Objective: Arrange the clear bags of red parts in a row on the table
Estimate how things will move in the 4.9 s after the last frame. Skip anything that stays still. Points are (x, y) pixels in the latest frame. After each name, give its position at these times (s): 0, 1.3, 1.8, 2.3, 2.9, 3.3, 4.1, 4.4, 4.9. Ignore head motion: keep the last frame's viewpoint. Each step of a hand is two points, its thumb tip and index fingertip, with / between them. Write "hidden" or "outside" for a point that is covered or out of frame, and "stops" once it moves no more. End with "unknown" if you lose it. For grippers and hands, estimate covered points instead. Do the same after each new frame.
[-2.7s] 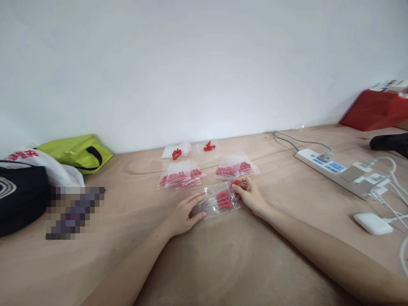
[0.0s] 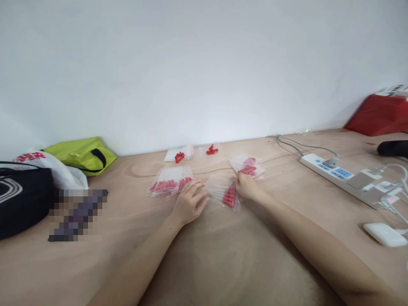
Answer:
clear bag of red parts: (224, 193) (217, 177) (216, 179) stops
left hand: (207, 198)/(209, 194) (213, 185)/(210, 187) (204, 190)/(207, 187) (205, 190)/(208, 188) (204, 190)/(207, 190) (206, 190)/(207, 189) (204, 189)/(207, 189) (204, 189)/(207, 189) (211, 194)/(213, 182)
right hand: (235, 182)/(236, 185) (227, 182)/(224, 182) (230, 186)/(226, 187) (230, 185)/(226, 186) (229, 185)/(229, 188) (217, 188)/(217, 187) (216, 185)/(217, 185) (226, 182)/(226, 183) (236, 171)/(241, 171)

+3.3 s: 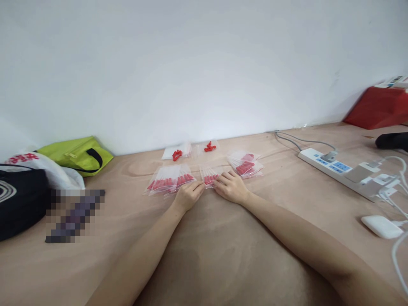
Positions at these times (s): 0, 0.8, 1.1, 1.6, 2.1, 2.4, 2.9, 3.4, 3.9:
clear bag of red parts: (212, 178) (210, 177) (211, 176) (212, 177) (198, 178) (189, 177) stops
clear bag of red parts: (242, 166) (242, 166) (242, 166) (241, 167) (242, 166) (225, 171) (217, 172) (215, 173) (214, 174)
pile of clear bags of red parts: (169, 180) (169, 180) (169, 180) (169, 180) (166, 182) (157, 182) stops
left hand: (204, 187)/(205, 187) (202, 187)/(205, 186) (202, 187)/(205, 187) (209, 191)/(211, 180) (210, 185)/(211, 178) (203, 188)/(202, 180) (210, 186)/(213, 181) (206, 184)/(210, 182) (206, 183)/(209, 181)
right hand: (215, 186)/(215, 184) (214, 182)/(215, 182) (224, 179)/(224, 180) (234, 168)/(239, 167) (249, 164)/(253, 159) (232, 169)/(234, 165) (223, 172)/(228, 171) (227, 178)/(226, 177) (219, 180)/(219, 180)

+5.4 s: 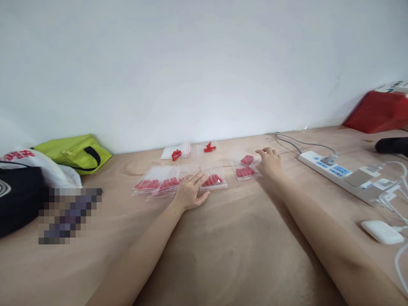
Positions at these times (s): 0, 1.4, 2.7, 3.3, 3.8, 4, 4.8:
clear bag of red parts: (213, 178) (212, 180) (212, 182) (212, 183) (210, 181) (205, 177) (204, 176)
clear bag of red parts: (247, 161) (215, 174) (211, 175) (212, 175) (212, 175) (215, 175) hidden
clear bag of red parts: (245, 172) (245, 172) (245, 172) (245, 172) (241, 171) (239, 170) (236, 173)
left hand: (208, 191)/(210, 179) (203, 183)/(207, 181) (200, 187)/(205, 186) (197, 186)/(202, 185) (213, 189)/(215, 180) (226, 184)/(229, 178) (228, 182)/(229, 182)
right hand: (259, 161)/(255, 154) (215, 187)/(214, 178) (207, 184)/(208, 187) (224, 178)/(228, 181) (237, 180)/(235, 176) (237, 177)/(232, 177) (233, 185)/(231, 181)

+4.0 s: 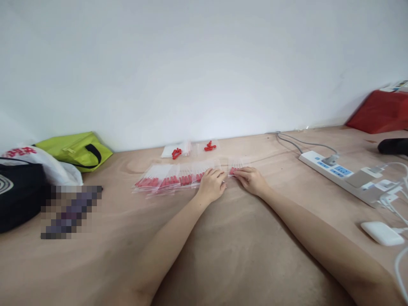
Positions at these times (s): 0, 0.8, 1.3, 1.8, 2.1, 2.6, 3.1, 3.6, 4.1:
left hand: (226, 183)/(228, 177) (228, 181)/(229, 182) (228, 181)/(230, 179) (225, 178)/(227, 178) (222, 177)/(225, 178) (236, 180)/(236, 177) (238, 177)/(238, 177) (235, 175)/(234, 176) (231, 172)/(230, 173)
right hand: (237, 176)/(232, 176) (233, 184)/(231, 180) (233, 179)/(231, 179) (239, 177)/(237, 176) (246, 176)/(243, 177) (244, 178)/(242, 178) (245, 177)/(242, 177) (246, 175)/(244, 176) (250, 173)/(246, 174)

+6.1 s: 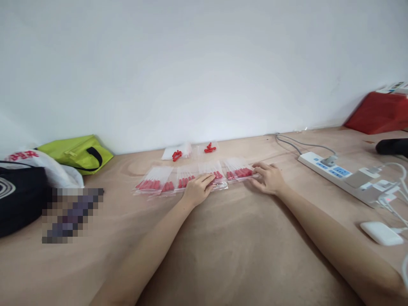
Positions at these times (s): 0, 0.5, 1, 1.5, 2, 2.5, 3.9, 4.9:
left hand: (213, 185)/(215, 177) (202, 186)/(206, 182) (200, 184)/(203, 183) (218, 183)/(220, 182) (209, 182)/(211, 181) (204, 179)/(202, 180) (184, 160)/(187, 158) (201, 186)/(204, 185)
right hand: (250, 179)/(253, 175) (225, 178)/(225, 181) (227, 179)/(228, 184) (223, 181)/(224, 184) (226, 179)/(224, 183) (228, 178)/(225, 181) (228, 173)/(226, 172) (226, 178)/(226, 181)

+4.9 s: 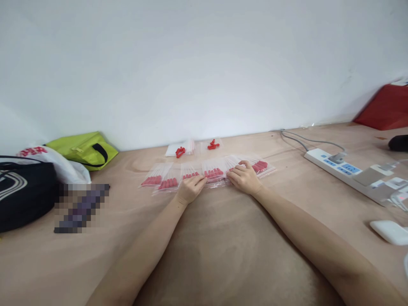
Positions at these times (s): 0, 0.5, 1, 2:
left hand: (205, 182)/(207, 181) (208, 178)/(209, 177) (217, 178)/(217, 179) (207, 176)/(205, 175)

